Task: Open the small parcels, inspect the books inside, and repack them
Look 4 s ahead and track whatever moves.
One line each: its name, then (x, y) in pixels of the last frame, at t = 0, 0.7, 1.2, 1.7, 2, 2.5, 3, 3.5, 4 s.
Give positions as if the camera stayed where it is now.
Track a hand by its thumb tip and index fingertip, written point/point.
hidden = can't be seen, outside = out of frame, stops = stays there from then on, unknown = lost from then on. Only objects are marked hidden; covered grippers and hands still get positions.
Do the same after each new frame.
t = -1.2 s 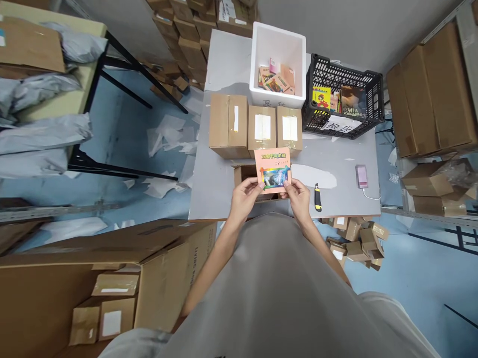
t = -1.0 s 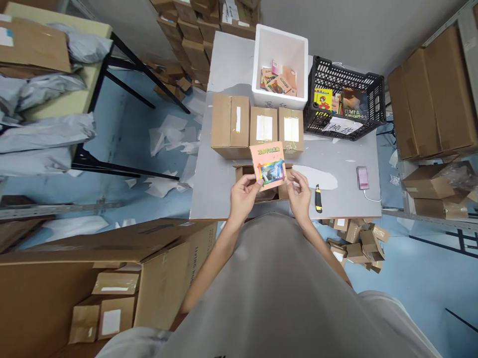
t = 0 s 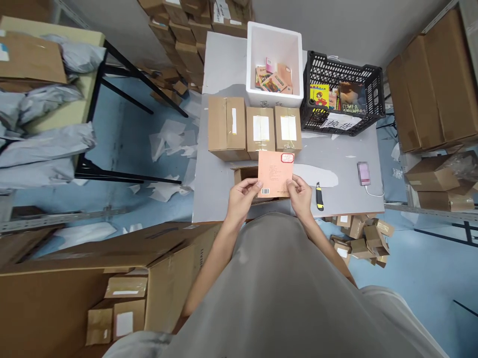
pink picture book: (275, 174) (270, 172) (264, 183) (257, 186) (249, 190) (254, 184) (283, 189) (289, 184) (298, 187)
left hand: (263, 182)/(262, 181) (278, 190)/(276, 185) (247, 185)/(247, 189) (235, 190)/(237, 190) (229, 194)/(237, 195) (249, 202)/(250, 197) (272, 198)/(270, 195) (290, 201)/(289, 195) (285, 190)/(279, 185)
right hand: (285, 177)/(283, 175) (273, 184)/(271, 179) (274, 185)/(273, 184) (266, 190)/(267, 187) (258, 195)/(260, 190) (248, 199)/(254, 184) (293, 191)/(287, 189) (293, 197)/(287, 190) (308, 191)/(303, 193)

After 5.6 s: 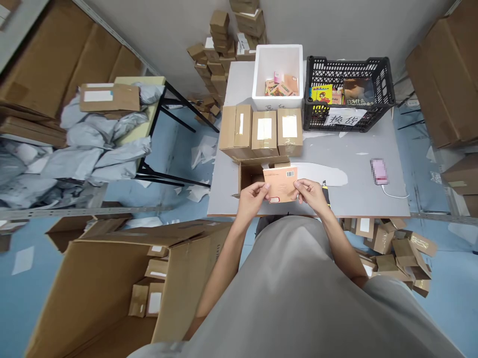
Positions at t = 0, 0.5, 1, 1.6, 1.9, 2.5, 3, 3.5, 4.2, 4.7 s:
pink picture book: (281, 184) (283, 174) (299, 173) (268, 174) (268, 173) (278, 166) (290, 168) (276, 178) (286, 181) (285, 96)
left hand: (270, 183)/(271, 189) (278, 185)/(280, 181) (298, 192)/(303, 185) (279, 173)/(285, 172) (272, 171)/(284, 173) (274, 176)/(270, 175) (271, 175)/(264, 165) (269, 179)/(265, 178) (279, 169)/(277, 172) (271, 98)/(269, 98)
right hand: (293, 181)/(292, 190) (288, 181)/(286, 168) (289, 178)/(280, 177) (265, 198)/(256, 193) (267, 196)/(260, 191) (284, 176)/(280, 169) (296, 169)/(294, 171) (287, 180)/(276, 182) (295, 180)/(294, 179) (296, 100)/(296, 99)

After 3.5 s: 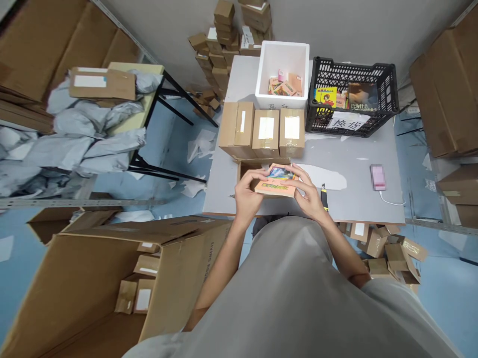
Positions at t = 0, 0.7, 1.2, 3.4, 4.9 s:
pink picture book: (277, 181) (284, 192) (290, 113) (292, 82) (292, 82)
open cardboard box: (260, 176) (260, 176) (260, 176) (280, 190) (423, 288)
left hand: (270, 183)/(266, 182) (280, 173)/(278, 174) (277, 100)/(274, 99) (249, 187)/(251, 191) (419, 276)/(409, 272)
right hand: (289, 186)/(278, 187) (295, 184)/(294, 182) (302, 103)/(301, 102) unknown

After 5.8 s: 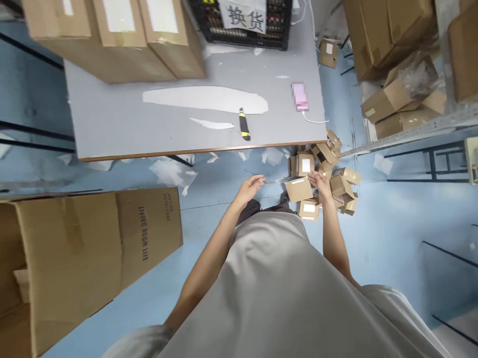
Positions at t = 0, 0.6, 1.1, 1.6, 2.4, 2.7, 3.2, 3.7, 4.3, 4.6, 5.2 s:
larger taped cardboard parcel: (71, 30) (71, 30) (71, 30) (71, 30) (97, 39) (102, 84) (118, 112) (144, 128) (178, 123) (180, 114) (170, 115)
left hand: (264, 180)/(265, 178) (173, 172)/(185, 169) (129, 120)/(148, 125) (70, 76)/(90, 84) unknown
right hand: (312, 171)/(311, 173) (214, 146)/(225, 149) (168, 104)/(182, 113) (120, 73)/(128, 78) (46, 36)/(77, 40) (41, 90)/(76, 89) (41, 42)/(47, 32) (134, 106)/(151, 101) (165, 75)/(187, 86) (173, 97)/(190, 108) (164, 67)/(184, 94)

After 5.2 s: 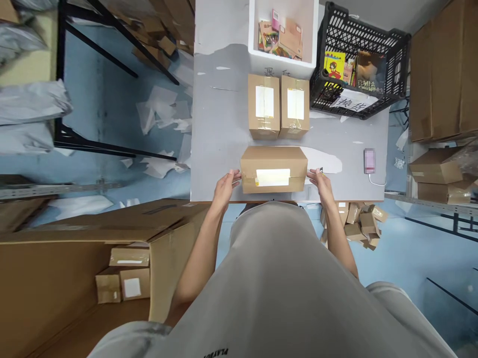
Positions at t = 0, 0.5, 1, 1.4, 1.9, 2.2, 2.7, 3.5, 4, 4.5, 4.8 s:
larger taped cardboard parcel: (273, 170) (271, 170) (271, 167) (269, 170) (268, 172) (267, 164) (264, 174) (289, 172) (283, 173) (267, 174) (270, 175)
left hand: (231, 168)/(240, 172) (235, 171)/(239, 172) (236, 175)/(244, 178) (231, 170)/(243, 174) (235, 180)/(245, 185) (224, 173)/(238, 178) (232, 173)/(236, 173) (254, 172)/(256, 174) (264, 171)/(263, 172) (248, 172)/(244, 172) (250, 172)/(246, 173)
right hand: (317, 168)/(307, 171) (308, 169)/(303, 172) (297, 179)/(294, 178) (301, 175)/(298, 172) (296, 186)/(294, 182) (298, 181)/(297, 175) (291, 179)/(291, 175) (319, 173)/(315, 171) (303, 172)/(303, 168) (286, 173)/(285, 174) (290, 173)/(288, 174)

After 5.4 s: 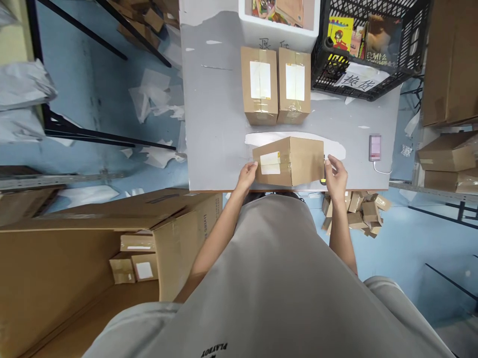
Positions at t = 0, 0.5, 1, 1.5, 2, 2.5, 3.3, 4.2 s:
larger taped cardboard parcel: (288, 162) (274, 161) (265, 166) (281, 169) (291, 171) (272, 169) (269, 164) (265, 166)
left hand: (258, 160)/(257, 164) (242, 163)/(240, 160) (236, 167)/(233, 165) (249, 165)/(247, 163) (263, 168)/(262, 164) unknown
right hand: (326, 160)/(325, 156) (305, 163)/(304, 161) (287, 165)/(292, 167) (313, 166)/(310, 167) unknown

